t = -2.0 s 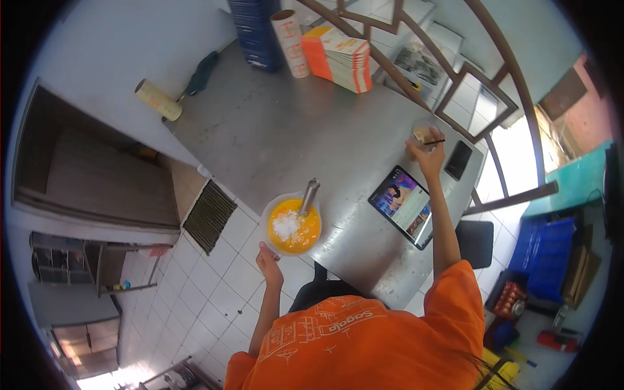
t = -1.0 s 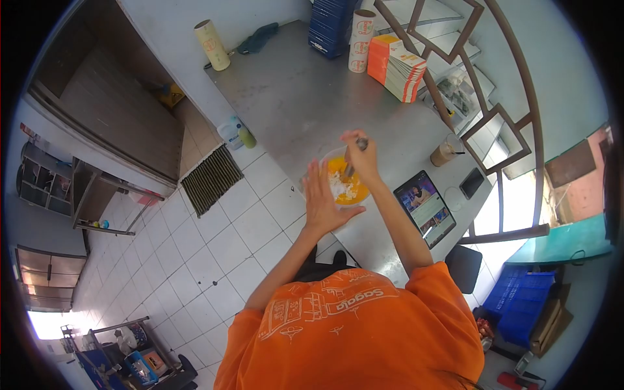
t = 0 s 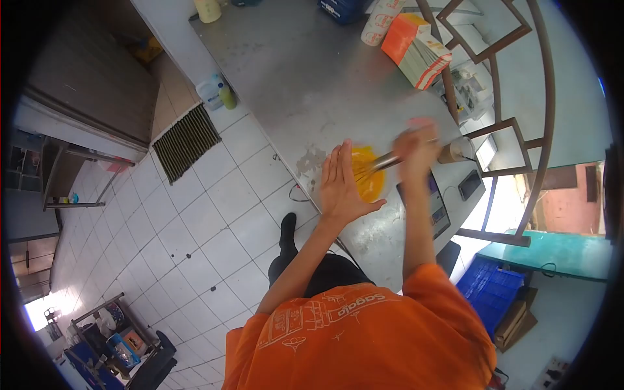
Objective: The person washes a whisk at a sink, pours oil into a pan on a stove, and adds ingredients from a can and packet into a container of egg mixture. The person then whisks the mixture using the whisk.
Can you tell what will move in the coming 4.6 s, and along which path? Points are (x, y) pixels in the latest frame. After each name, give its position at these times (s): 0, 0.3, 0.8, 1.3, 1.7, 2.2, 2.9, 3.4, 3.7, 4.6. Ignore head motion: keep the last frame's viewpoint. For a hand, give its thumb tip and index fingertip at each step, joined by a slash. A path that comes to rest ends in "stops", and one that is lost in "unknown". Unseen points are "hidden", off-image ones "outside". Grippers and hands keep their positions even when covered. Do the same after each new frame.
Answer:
metal whisk: (378, 165) (364, 175) (393, 163) (369, 176) (370, 173) (372, 170) (389, 167) (391, 160) (374, 175) (397, 165)
left hand: (382, 199)/(346, 142) (378, 197)/(348, 142) (377, 198)/(351, 143) (379, 196)/(356, 146) (383, 196)/(360, 146) (385, 192)/(365, 147) (384, 197)/(362, 150) (386, 197)/(366, 146) (386, 197)/(366, 146) (379, 208)/(355, 145)
right hand: (381, 136)/(376, 134) (382, 140)/(374, 144) (378, 154)/(377, 147) (390, 150)/(384, 149) (386, 143)/(382, 150) (419, 115)/(411, 118) (407, 138)/(405, 139) (404, 132)/(397, 138) (406, 143)/(399, 147) (418, 143)/(413, 132)

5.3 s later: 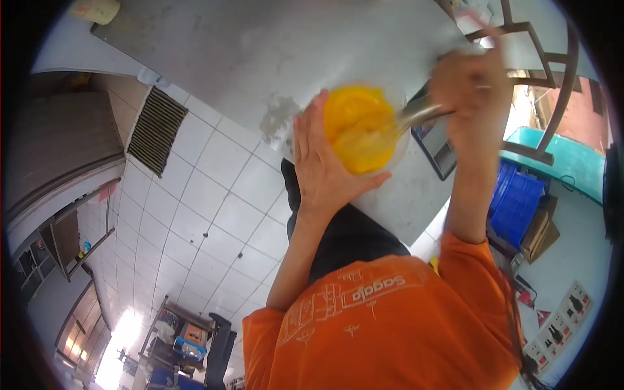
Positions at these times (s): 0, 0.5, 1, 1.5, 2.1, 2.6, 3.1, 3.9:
metal whisk: (405, 119) (406, 126) (384, 134) (368, 125) (379, 146) (382, 144) (372, 139) (379, 146)
left hand: (380, 177)/(323, 106) (383, 171)/(321, 100) (383, 162)/(324, 95) (384, 165)/(322, 98) (384, 164)/(322, 99) (383, 161)/(324, 96) (386, 165)/(324, 102) unknown
right hand: (434, 84)/(427, 86) (437, 113)/(432, 101) (439, 126)/(420, 120) (389, 111)/(372, 122) (402, 87)/(384, 84) (419, 96)/(414, 91) (458, 40)/(463, 79) (396, 103)/(388, 116)

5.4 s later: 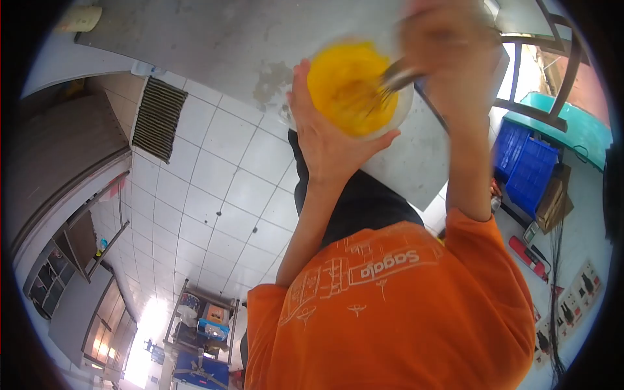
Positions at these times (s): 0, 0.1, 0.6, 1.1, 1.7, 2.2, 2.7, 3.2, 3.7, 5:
clear plastic container of egg mixture: (355, 88) (352, 86) (349, 86) (355, 88) (353, 89) (355, 97) (358, 102) stops
metal whisk: (388, 81) (367, 93) (363, 109) (384, 82) (428, 70) (381, 77) (401, 102) (395, 128) (398, 134) (386, 115)
left hand: (391, 133)/(305, 69) (391, 128)/(304, 70) (392, 126)/(303, 69) (390, 128)/(305, 71) (389, 156)/(289, 88) (379, 148)/(299, 94) (382, 154)/(303, 103) (384, 150)/(303, 102) (379, 146)/(301, 102) (378, 143)/(296, 96)
right hand: (356, 59)/(362, 50) (397, 57)/(391, 65) (420, 73)/(408, 87) (421, 37)/(404, 50) (520, 27)/(498, 5) (378, 7)/(364, 16) (438, 49)/(416, 43) (401, 117)/(387, 126) (397, 134)/(389, 144) (411, 55)/(401, 45)

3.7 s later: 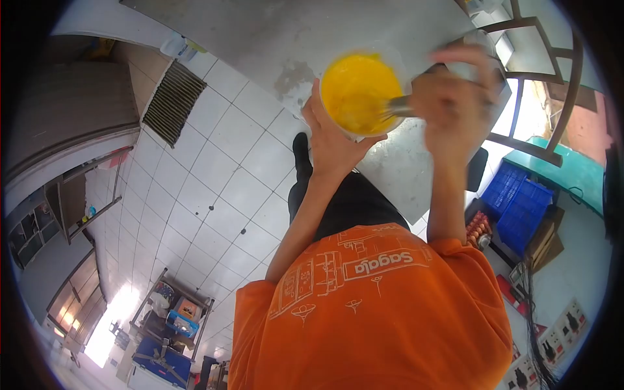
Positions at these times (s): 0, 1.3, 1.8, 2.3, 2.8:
metal whisk: (393, 106) (386, 102) (366, 92) stops
right hand: (392, 107)/(386, 114) (410, 56)/(404, 48) (396, 31)/(384, 27) (402, 35)/(390, 37) (383, 48)/(374, 49)

